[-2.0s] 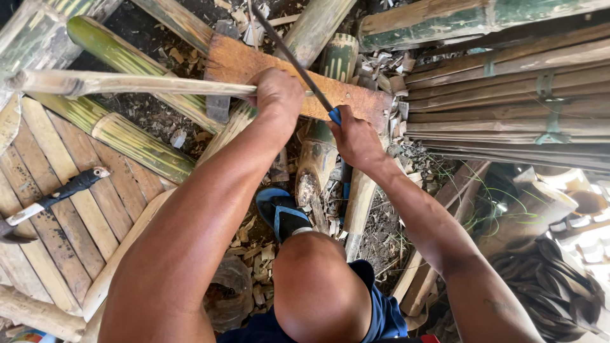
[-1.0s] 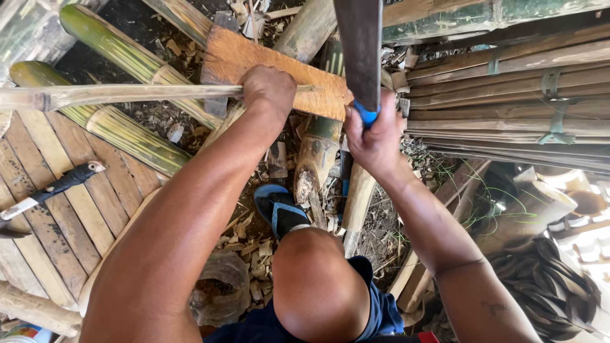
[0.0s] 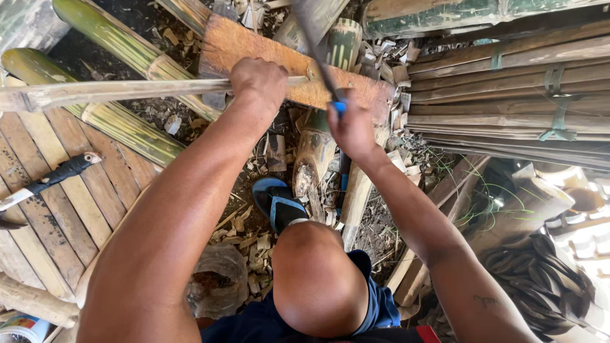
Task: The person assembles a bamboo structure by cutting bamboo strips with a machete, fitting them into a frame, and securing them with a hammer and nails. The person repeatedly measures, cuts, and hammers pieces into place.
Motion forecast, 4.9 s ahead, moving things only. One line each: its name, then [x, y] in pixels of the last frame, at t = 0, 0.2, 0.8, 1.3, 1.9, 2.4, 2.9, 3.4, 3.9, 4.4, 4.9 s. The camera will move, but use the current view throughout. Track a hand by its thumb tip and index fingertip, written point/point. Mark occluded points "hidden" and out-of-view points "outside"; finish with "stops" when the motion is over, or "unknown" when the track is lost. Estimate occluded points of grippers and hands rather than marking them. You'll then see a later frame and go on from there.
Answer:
machete with blue handle: [315, 52] [288, 59] [294, 65] [296, 60] [302, 64] [310, 73] [148, 111] [150, 102] [155, 97] stops
pale flat bamboo strip: [148, 90] [144, 93] [145, 91] [148, 90] [252, 143] [191, 176] [116, 167] [98, 158] [92, 144] [86, 145] [82, 143]
claw hammer with black wrapped handle: [38, 187] [38, 187] [38, 187] [38, 187] [38, 187] [38, 187] [38, 187] [57, 212] [81, 209] [95, 214] [95, 214]
left hand: [263, 97]/[257, 86] [267, 94]/[261, 91] [262, 90]/[258, 87] [259, 98]/[253, 94] [269, 126]/[264, 113] [183, 129]/[170, 118] [123, 161]/[78, 157] [106, 147]/[55, 153] [98, 137]/[60, 140] [93, 137]/[54, 140] [87, 138]/[53, 140]
right hand: [328, 103]/[337, 99] [323, 111]/[333, 106] [321, 113]/[331, 108] [321, 116]/[331, 110] [306, 123]/[311, 121] [316, 124]/[321, 126] [197, 152]/[208, 144] [193, 146]/[204, 142] [195, 145]/[204, 144] [200, 143]/[208, 140] [194, 143]/[202, 139]

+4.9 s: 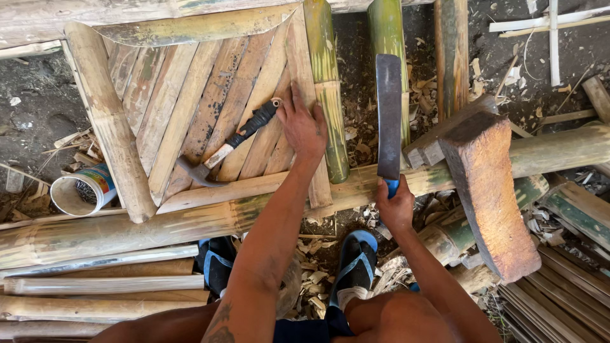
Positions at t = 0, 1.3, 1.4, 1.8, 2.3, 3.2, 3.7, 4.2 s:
machete with blue handle: [389, 124] [388, 128] [391, 126] [399, 129] [507, 194] [493, 184] [571, 217] outside
pale flat bamboo strip: [307, 105] [306, 120] [306, 119] [309, 121] [314, 143] [425, 209] [457, 264] [524, 248]
left hand: [315, 106]/[292, 84] [314, 191]/[328, 173] [313, 193]/[330, 172] [314, 194]/[331, 164] [369, 201]/[370, 176] [415, 221]/[440, 191] [462, 267]/[467, 243] [487, 279]/[489, 246]
right hand: [379, 180]/[384, 180] [379, 186]/[387, 185] [381, 185]/[387, 185] [382, 186]/[388, 187] [467, 263]/[482, 250] [481, 248]/[491, 242] [531, 265]/[554, 266] [594, 265]/[609, 273]

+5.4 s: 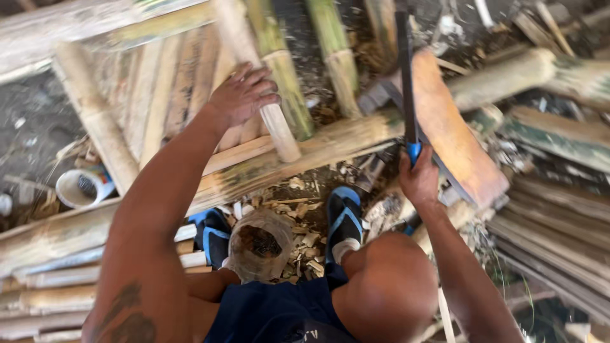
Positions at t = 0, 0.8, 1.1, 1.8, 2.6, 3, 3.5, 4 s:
machete with blue handle: [408, 86] [315, 80] [313, 74] [318, 70] [294, 98] [289, 110] [286, 101] [287, 124]
pale flat bamboo strip: [255, 76] [257, 83] [255, 78] [259, 70] [293, 152] [291, 160] [304, 163] [313, 172]
claw hammer with black wrapped handle: hidden [207, 127] [178, 110] stops
left hand: [250, 106]/[278, 99] [256, 101]/[239, 93] [250, 93]/[227, 78] [262, 63]/[238, 60] [309, 132]/[294, 114] [310, 139]/[291, 120] [303, 180]/[301, 159] [315, 188]/[312, 166]
right hand: [405, 156]/[418, 146] [330, 128]/[337, 125] [328, 126]/[335, 124] [328, 126]/[336, 126] [325, 147]/[329, 134] [325, 151]/[331, 141] [326, 150]/[334, 140] [339, 165]/[346, 155]

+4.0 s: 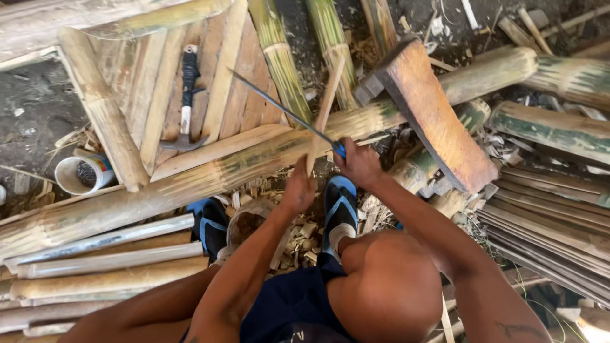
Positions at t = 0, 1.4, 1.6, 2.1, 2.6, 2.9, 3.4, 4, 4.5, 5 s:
machete with blue handle: [289, 112] [149, 206] [133, 202] [149, 185] [169, 184] [140, 189] [152, 182] [153, 181] [187, 123] [176, 110]
pale flat bamboo strip: [311, 162] [196, 210] [198, 209] [200, 212] [205, 210] [190, 228] [196, 218] [206, 221] [169, 177] [152, 142]
left hand: [312, 177]/[310, 156] [184, 207]/[203, 207] [184, 207]/[202, 205] [183, 206]/[202, 208] [192, 211]/[208, 207] [173, 210]/[188, 219] [182, 214]/[198, 213] [186, 211]/[204, 211] [173, 191]/[167, 185] [154, 149]/[132, 135]
right hand: [336, 155]/[344, 146] [205, 220]/[198, 209] [201, 220]/[198, 210] [208, 208]/[206, 198] [213, 202]/[214, 193] [205, 210]/[205, 200] [204, 202]/[205, 193] [205, 199]/[205, 192] [225, 179]/[226, 171] [225, 173]/[232, 167]

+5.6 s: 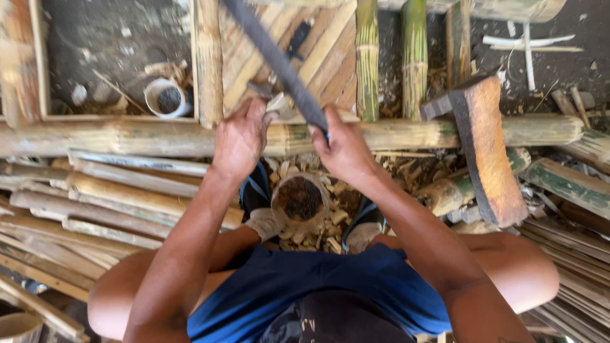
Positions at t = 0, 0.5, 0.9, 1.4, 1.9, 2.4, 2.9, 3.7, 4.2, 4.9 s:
machete with blue handle: [278, 63] [301, 56] [282, 56] [266, 61] [271, 56] [320, 48] [421, 81] [433, 74] stops
pale flat bamboo strip: [280, 105] [281, 106] [281, 102] [280, 106] [279, 103] [277, 87] [354, 70] [363, 49] [362, 49] [359, 55]
left hand: [274, 109]/[263, 106] [278, 110]/[267, 105] [275, 106]/[266, 101] [278, 104]/[263, 102] [275, 106]/[262, 103] [280, 104]/[271, 87] [347, 72]/[340, 59] [366, 83]/[366, 66] [356, 83]/[365, 67] [365, 87]/[348, 58]
right hand: [317, 130]/[319, 123] [318, 112]/[322, 106] [312, 112]/[316, 110] [315, 120]/[310, 113] [311, 119]/[309, 111] [329, 115]/[331, 109] [405, 111]/[407, 112] stops

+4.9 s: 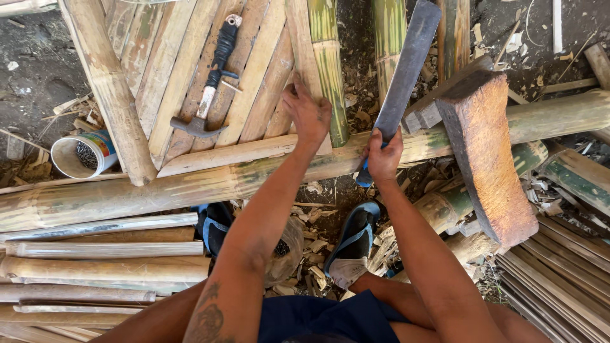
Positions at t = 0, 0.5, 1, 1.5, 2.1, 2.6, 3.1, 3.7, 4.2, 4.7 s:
machete with blue handle: [404, 76] [402, 78] [407, 78] [410, 72] [538, 124] outside outside [605, 233] [561, 183] [555, 192]
pale flat bamboo strip: [307, 65] [305, 63] [308, 64] [311, 60] [411, 151] [427, 238] [426, 237] [421, 230] [417, 232] [414, 229]
left hand: [323, 102]/[292, 72] [318, 101]/[291, 72] [318, 94]/[295, 71] [302, 97]/[331, 80] [433, 152]/[435, 113] [478, 203]/[472, 216] [481, 199]/[467, 214] [477, 202]/[463, 211] [480, 209]/[469, 218] [477, 208]/[463, 215]
right hand: [375, 129]/[379, 127] [374, 130]/[377, 126] [376, 128]/[380, 125] [378, 129]/[383, 123] [515, 190]/[534, 178] [516, 248]/[531, 250] [526, 256]/[544, 259] [528, 245]/[540, 253] [510, 239]/[515, 239] [501, 239]/[507, 243]

